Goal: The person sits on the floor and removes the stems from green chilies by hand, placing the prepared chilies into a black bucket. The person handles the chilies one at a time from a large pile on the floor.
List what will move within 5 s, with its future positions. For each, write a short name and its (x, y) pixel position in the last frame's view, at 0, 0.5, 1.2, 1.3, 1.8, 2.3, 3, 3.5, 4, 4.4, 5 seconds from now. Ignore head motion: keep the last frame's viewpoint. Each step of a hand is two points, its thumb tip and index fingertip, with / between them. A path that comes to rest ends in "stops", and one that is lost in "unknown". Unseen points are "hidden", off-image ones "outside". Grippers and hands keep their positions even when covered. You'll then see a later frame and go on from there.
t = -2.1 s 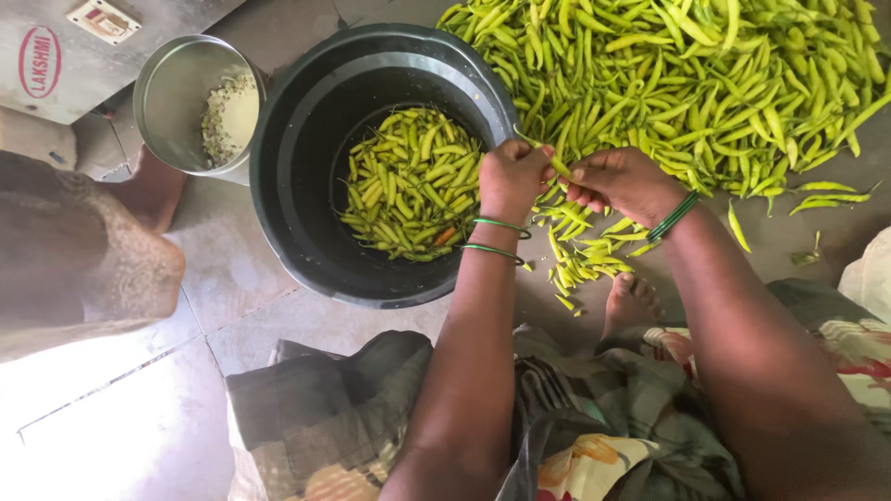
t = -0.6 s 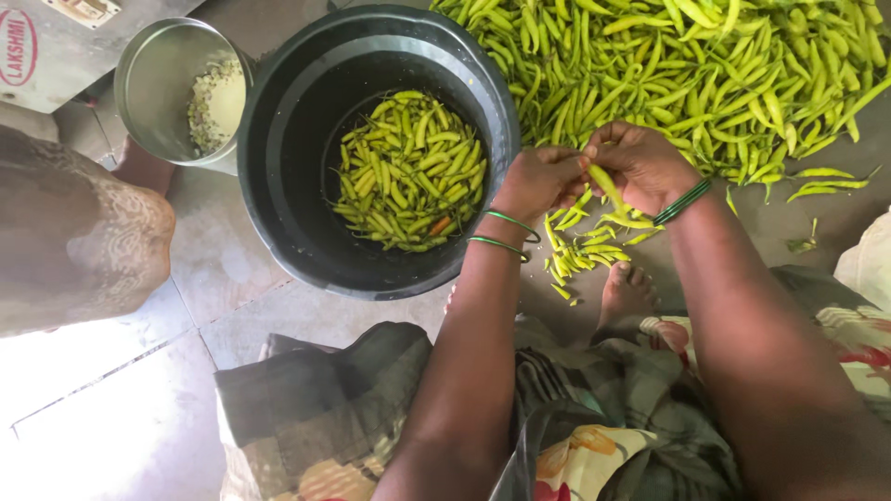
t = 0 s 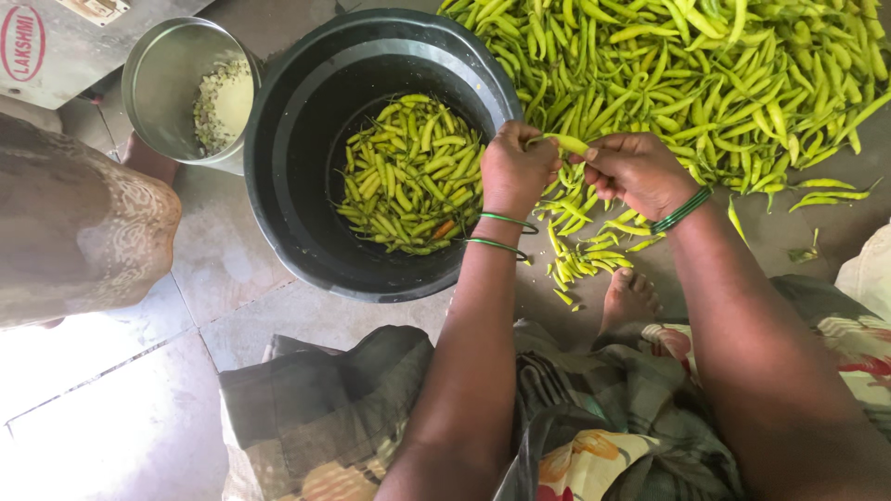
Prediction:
green chili: hidden hidden hidden hidden hidden hidden hidden hidden hidden (606, 204) (584, 151)
left hand: (552, 141)/(543, 140) (575, 112)/(571, 104) (565, 157)/(564, 147) (577, 174)/(572, 167) (578, 165)/(566, 175) (500, 119)/(475, 104) (544, 124)/(548, 126) (551, 124)/(552, 117) (458, 117)/(416, 80) (525, 127)/(526, 125) (561, 165)/(562, 161)
right hand: (590, 153)/(579, 161) (590, 160)/(592, 153) (611, 179)/(613, 175) (610, 170)/(611, 166) (590, 153)/(600, 146) (624, 230)/(619, 217) (590, 139)/(572, 153) (575, 149)/(575, 157) (592, 223)/(577, 194) (599, 225)/(611, 224) (602, 144)/(596, 146)

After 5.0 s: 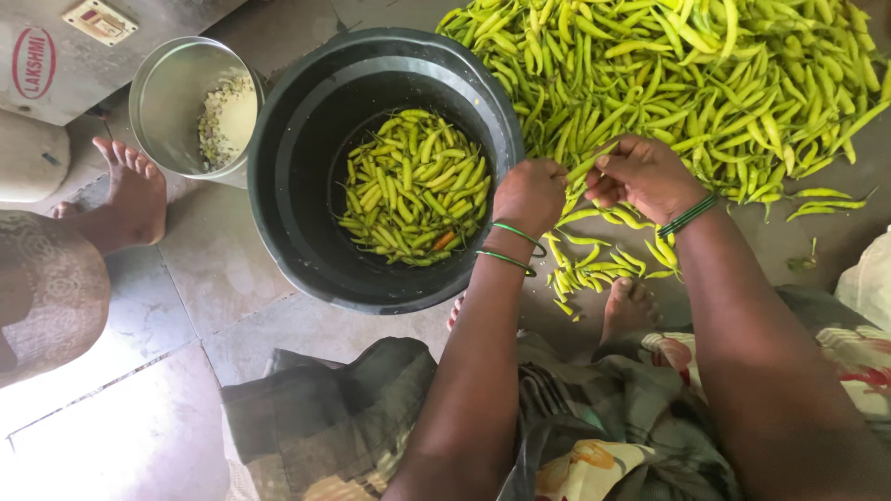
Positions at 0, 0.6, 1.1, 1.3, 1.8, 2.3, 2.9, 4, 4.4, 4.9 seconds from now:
green chili: (586, 166) (536, 146) hidden hidden hidden hidden hidden hidden hidden hidden
green chili: hidden hidden hidden (594, 204) (587, 176) hidden hidden hidden hidden hidden
left hand: (564, 179)/(565, 175) (520, 152)/(519, 157) (520, 139)/(513, 138) (555, 147)/(555, 148) (572, 179)/(577, 181) (542, 155)/(535, 165) (552, 158)/(542, 165) (486, 126)/(475, 111) (504, 135)/(496, 126) (562, 144)/(562, 151)
right hand: (604, 159)/(598, 160) (578, 194)/(575, 182) (605, 241)/(606, 233) (596, 207)/(596, 202) (611, 160)/(609, 158) (608, 166)/(602, 158) (606, 263)/(608, 255) (591, 225)/(606, 212) (611, 267)/(615, 257) (598, 172)/(589, 168)

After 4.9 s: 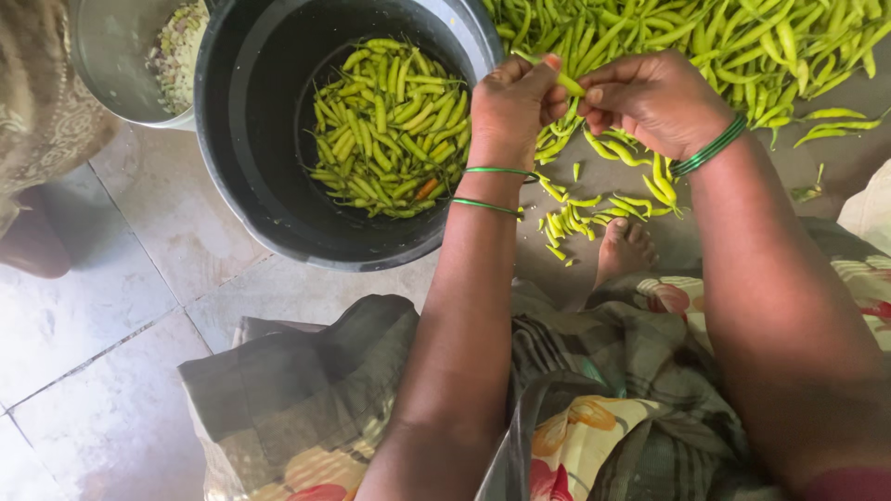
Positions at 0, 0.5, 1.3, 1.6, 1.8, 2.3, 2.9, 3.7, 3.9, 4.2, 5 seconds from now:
green chili: hidden hidden hidden hidden (600, 140) (582, 81) hidden hidden hidden hidden hidden
left hand: (558, 62)/(558, 71) (566, 30)/(558, 31) (493, 55)/(471, 35) (508, 45)/(494, 29) (536, 81)/(546, 84) (580, 115)/(582, 122) (574, 96)/(576, 101) (578, 96)/(580, 100) (598, 120)/(589, 123) (591, 124)/(581, 128) (573, 76)/(575, 71)
right hand: (598, 93)/(587, 89) (617, 91)/(613, 94) (673, 155)/(675, 161) (635, 199)/(657, 183) (597, 174)/(599, 173) (608, 115)/(598, 119) (613, 69)/(608, 60) (622, 179)/(625, 175) (613, 182)/(617, 164) (607, 176)/(610, 175) (583, 124)/(585, 138)

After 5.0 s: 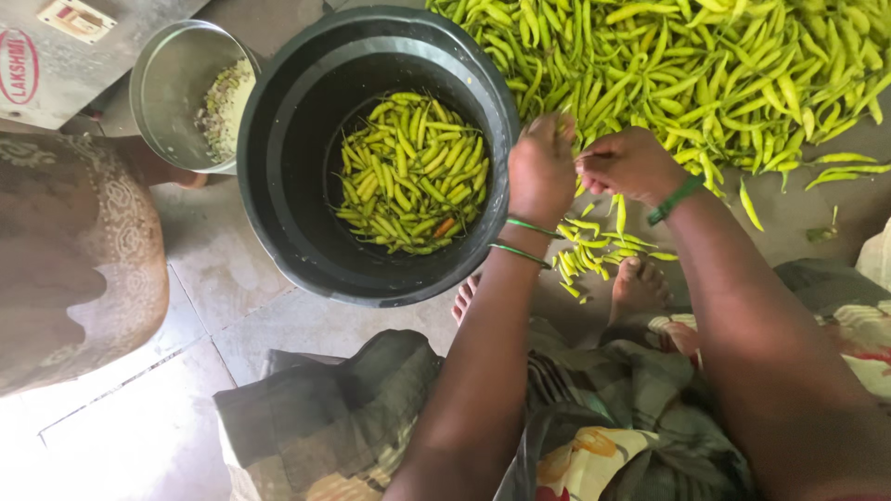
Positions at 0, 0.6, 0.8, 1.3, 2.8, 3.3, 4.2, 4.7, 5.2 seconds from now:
green chili: hidden (628, 203) (595, 194) (578, 182) hidden hidden hidden hidden hidden
green chili: hidden hidden hidden hidden hidden hidden (630, 201) (592, 191) (595, 165)
left hand: (564, 128)/(567, 122) (527, 108)/(526, 92) (585, 161)/(583, 158) (574, 172)/(575, 176) (569, 165)/(561, 155) (570, 151)/(560, 158) (594, 182)/(581, 182) (584, 202)/(583, 194) (585, 181)/(584, 166)
right hand: (579, 167)/(582, 179) (619, 223)/(628, 219) (601, 214)/(605, 220) (590, 167)/(582, 165) (619, 197)/(621, 191) (590, 169)/(596, 163) (622, 234)/(627, 231) (603, 207)/(615, 203) (613, 164)/(605, 152)

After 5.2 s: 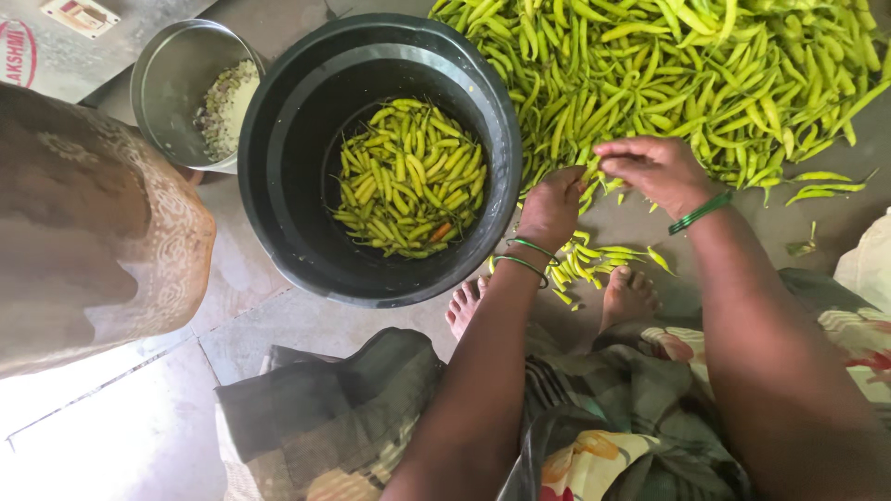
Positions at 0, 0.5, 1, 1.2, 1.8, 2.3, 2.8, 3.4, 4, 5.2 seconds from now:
green chili: hidden hidden hidden hidden (588, 196) (587, 173) hidden hidden hidden hidden
left hand: (581, 184)/(580, 171) (574, 169)/(573, 172) (467, 129)/(432, 107) (504, 118)/(502, 111) (587, 185)/(584, 187) (583, 165)/(577, 164) (462, 118)/(442, 100) (507, 118)/(501, 115) (511, 169)/(499, 149) (549, 165)/(545, 156)
right hand: (608, 169)/(600, 158) (594, 147)/(593, 145) (588, 232)/(596, 225) (592, 229)/(597, 222) (610, 177)/(609, 168) (594, 168)/(595, 163) (657, 216)/(666, 210) (623, 247)/(632, 238) (585, 226)/(575, 205) (582, 177)/(567, 190)

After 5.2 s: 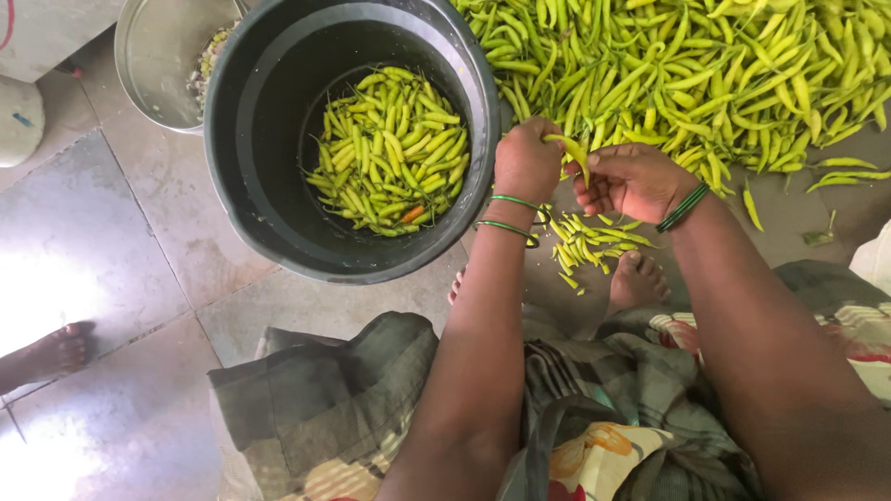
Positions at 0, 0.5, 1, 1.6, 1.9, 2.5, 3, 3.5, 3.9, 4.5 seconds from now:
green chili: hidden hidden hidden (591, 191) (585, 158) (510, 81) hidden hidden hidden hidden
long green chili: hidden hidden hidden hidden hidden hidden hidden (617, 182) (745, 112) (710, 192)
left hand: (559, 144)/(555, 134) (559, 137)/(560, 127) (539, 93)/(537, 70) (486, 94)/(488, 85) (575, 173)/(568, 164) (510, 102)/(501, 112) (482, 90)/(450, 74) (580, 108)/(555, 99) (596, 178)/(583, 156) (646, 224)/(636, 208)
right hand: (593, 157)/(577, 171) (589, 154)/(578, 166) (583, 183)/(584, 175) (585, 197)/(587, 196) (603, 152)/(598, 157) (568, 187)/(567, 187) (571, 191)/(548, 167) (614, 188)/(612, 174) (719, 140)/(709, 119) (666, 211)/(664, 195)

